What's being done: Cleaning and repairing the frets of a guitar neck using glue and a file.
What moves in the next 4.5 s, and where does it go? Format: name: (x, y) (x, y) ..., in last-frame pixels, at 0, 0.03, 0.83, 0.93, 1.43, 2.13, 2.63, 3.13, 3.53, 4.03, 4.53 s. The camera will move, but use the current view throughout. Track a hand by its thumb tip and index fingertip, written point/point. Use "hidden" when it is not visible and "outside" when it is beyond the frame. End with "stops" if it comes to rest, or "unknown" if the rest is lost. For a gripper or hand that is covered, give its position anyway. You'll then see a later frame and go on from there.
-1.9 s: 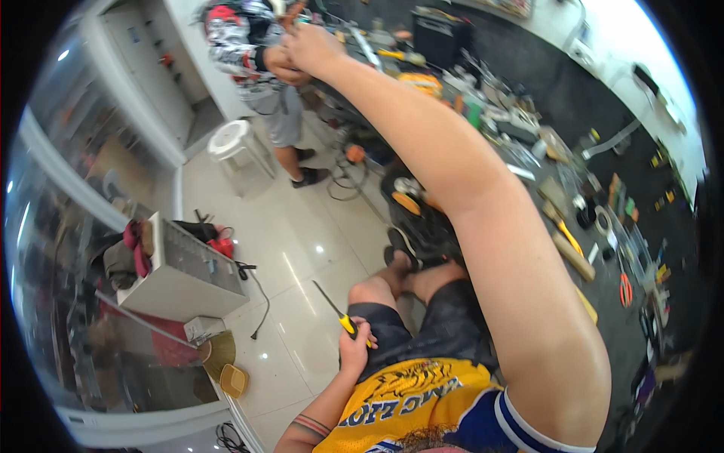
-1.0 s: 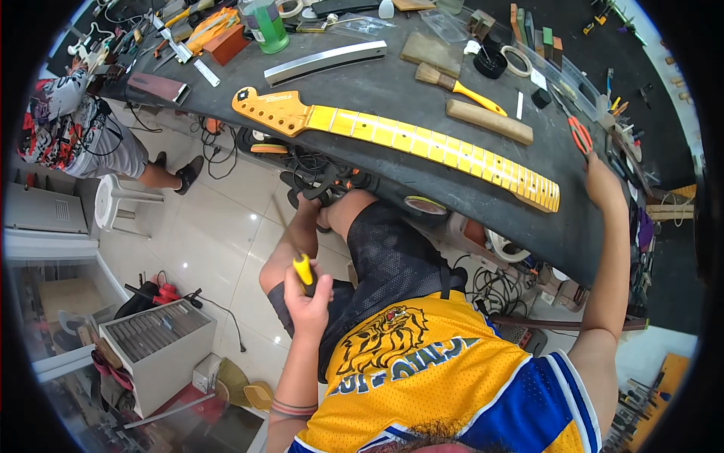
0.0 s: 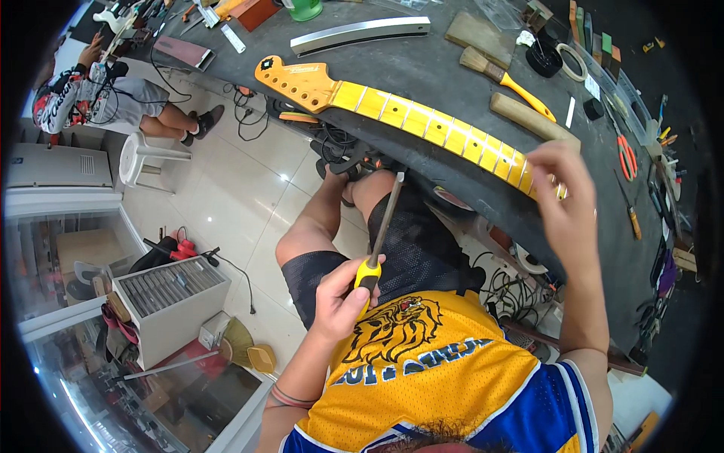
metal file with yellow and black handle: (374, 256) (376, 257) (389, 275) (390, 274) (400, 268) (402, 252) (393, 220) (407, 213) (409, 207) (412, 204) (414, 200)
left hand: (366, 286)/(377, 254) (367, 288)/(378, 255) (375, 302)/(384, 269) (376, 302)/(383, 268) (391, 303)/(387, 261) (392, 285)/(395, 248) (378, 266)/(384, 221) (392, 260)/(399, 212) (397, 257)/(405, 205) (400, 253)/(408, 200) (401, 252)/(410, 199)
right hand: (546, 166)/(544, 158) (524, 175)/(521, 167) (424, 219)/(425, 207) (424, 219)/(425, 207) (436, 212)/(438, 206) (464, 169)/(466, 163) (463, 162)/(456, 144) (456, 177)/(441, 143) (458, 176)/(439, 142) stops

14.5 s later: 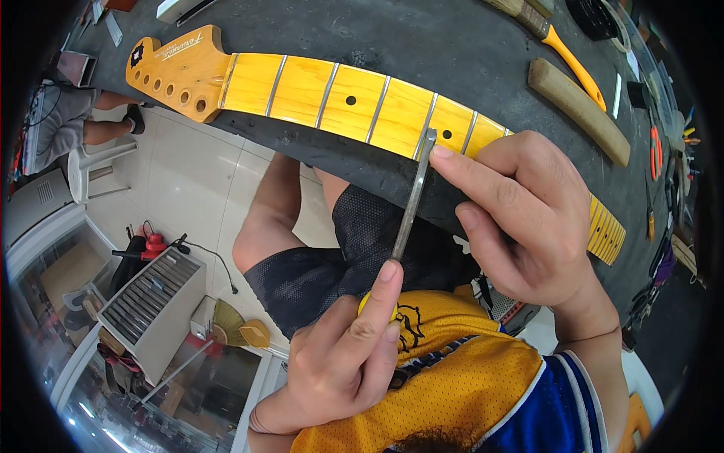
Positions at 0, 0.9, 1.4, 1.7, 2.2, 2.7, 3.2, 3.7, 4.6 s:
metal file with yellow and black handle: hidden (410, 218) (364, 269) (394, 330) (324, 312) (274, 279) (260, 260) (249, 264) (358, 250)
right hand: (478, 203)/(441, 151) (481, 201)/(447, 149) (492, 189)/(470, 124) (448, 304)/(448, 261) (413, 301)/(435, 295) (475, 209)/(464, 193) (428, 271)/(432, 266) (448, 215)/(436, 197) (447, 198)/(397, 157)

